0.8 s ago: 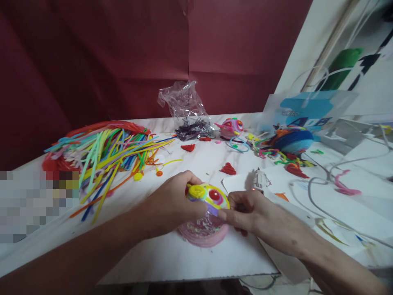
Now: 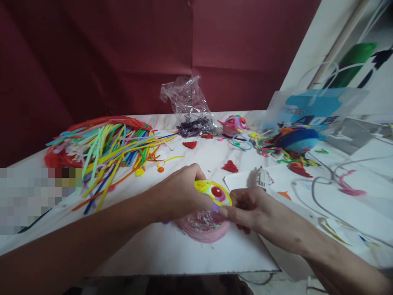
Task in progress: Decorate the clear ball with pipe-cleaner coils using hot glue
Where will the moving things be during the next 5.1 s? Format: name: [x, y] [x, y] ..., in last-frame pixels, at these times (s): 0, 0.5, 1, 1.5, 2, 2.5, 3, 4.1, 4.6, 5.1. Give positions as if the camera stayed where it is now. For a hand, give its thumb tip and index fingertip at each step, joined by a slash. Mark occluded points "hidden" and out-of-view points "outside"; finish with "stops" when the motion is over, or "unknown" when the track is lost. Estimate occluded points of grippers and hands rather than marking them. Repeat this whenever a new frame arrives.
clear ball decorated with pink and yellow pipe cleaners: [204, 212] [207, 213] [200, 207] [199, 210] [197, 210] [195, 208] [185, 190] [186, 185] [186, 187] [185, 189]
left hand: [215, 207]/[207, 190] [210, 203]/[208, 190] [206, 186]/[197, 183] [205, 191]/[196, 187] [199, 190]/[194, 186] [196, 190]/[196, 182] [188, 177]/[192, 169] [193, 173]/[193, 166] [193, 173]/[194, 167] [179, 151]/[183, 160]
right hand: [215, 210]/[235, 223] [217, 215]/[237, 224] [214, 194]/[228, 201] [215, 197]/[227, 203] [209, 191]/[220, 192] [207, 190]/[219, 191] [199, 182]/[208, 183] [203, 200]/[198, 165] [192, 218]/[196, 169] [197, 210]/[197, 170]

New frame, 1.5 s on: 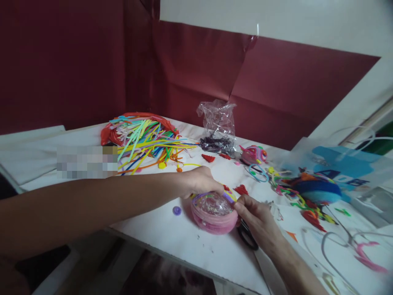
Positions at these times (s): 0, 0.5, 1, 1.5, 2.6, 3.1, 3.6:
clear ball decorated with pink and yellow pipe cleaners: [214, 209] [213, 208] [211, 207] [205, 190] [210, 185] [208, 187] [207, 189]
left hand: [225, 194]/[217, 190] [221, 192]/[216, 188] [217, 191]/[217, 187] [212, 180]/[214, 176] [217, 178]/[215, 174] [217, 178]/[215, 175] [211, 157]/[209, 166]
right hand: [234, 202]/[237, 215] [230, 195]/[234, 203] [228, 194]/[234, 202] [221, 187]/[225, 192] [223, 199]/[226, 172] [210, 211]/[222, 175] [212, 209]/[221, 177]

